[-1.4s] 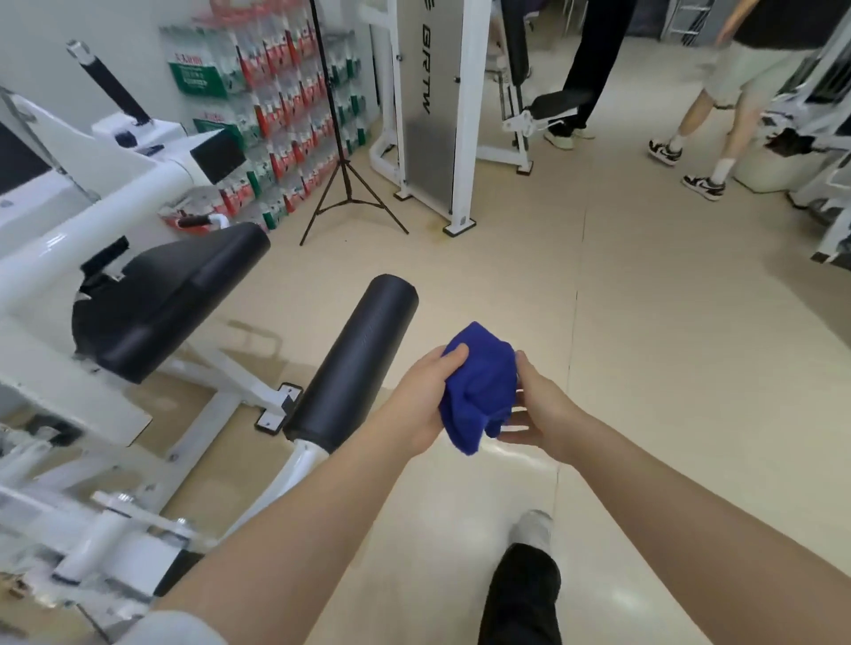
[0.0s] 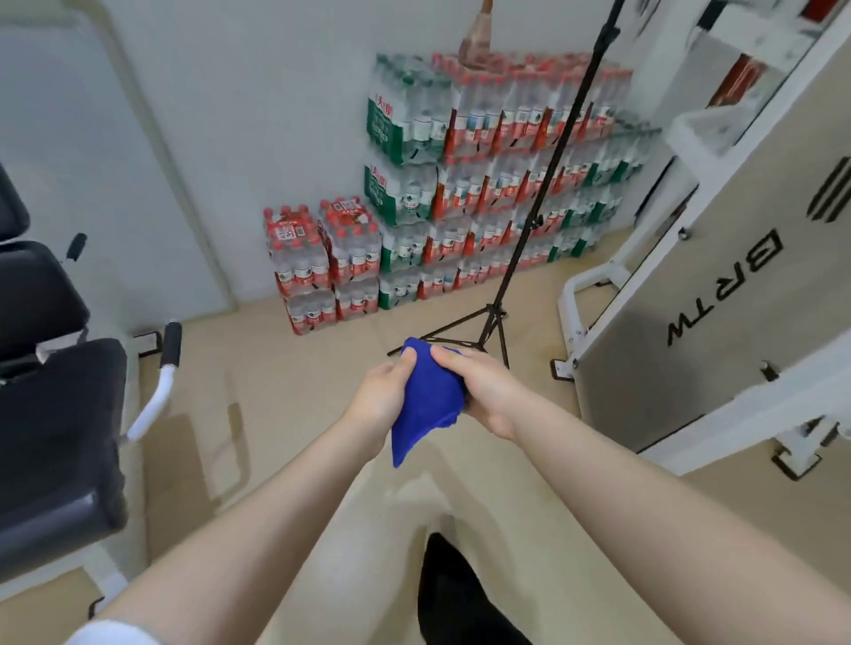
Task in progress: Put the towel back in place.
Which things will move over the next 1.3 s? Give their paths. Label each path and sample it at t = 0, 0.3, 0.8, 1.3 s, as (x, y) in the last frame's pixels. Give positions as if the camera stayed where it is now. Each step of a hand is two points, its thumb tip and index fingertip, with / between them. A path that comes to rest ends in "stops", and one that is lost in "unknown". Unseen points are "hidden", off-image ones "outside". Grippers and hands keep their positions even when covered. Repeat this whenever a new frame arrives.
blue towel: (427, 396) (412, 263) (341, 164) (333, 197)
left hand: (413, 348)/(431, 364) (388, 229)/(398, 240) (321, 147)/(331, 157) (296, 174)/(295, 172)
right hand: (428, 350)/(422, 361) (402, 217)/(399, 232) (340, 147)/(341, 156) (330, 188)/(336, 191)

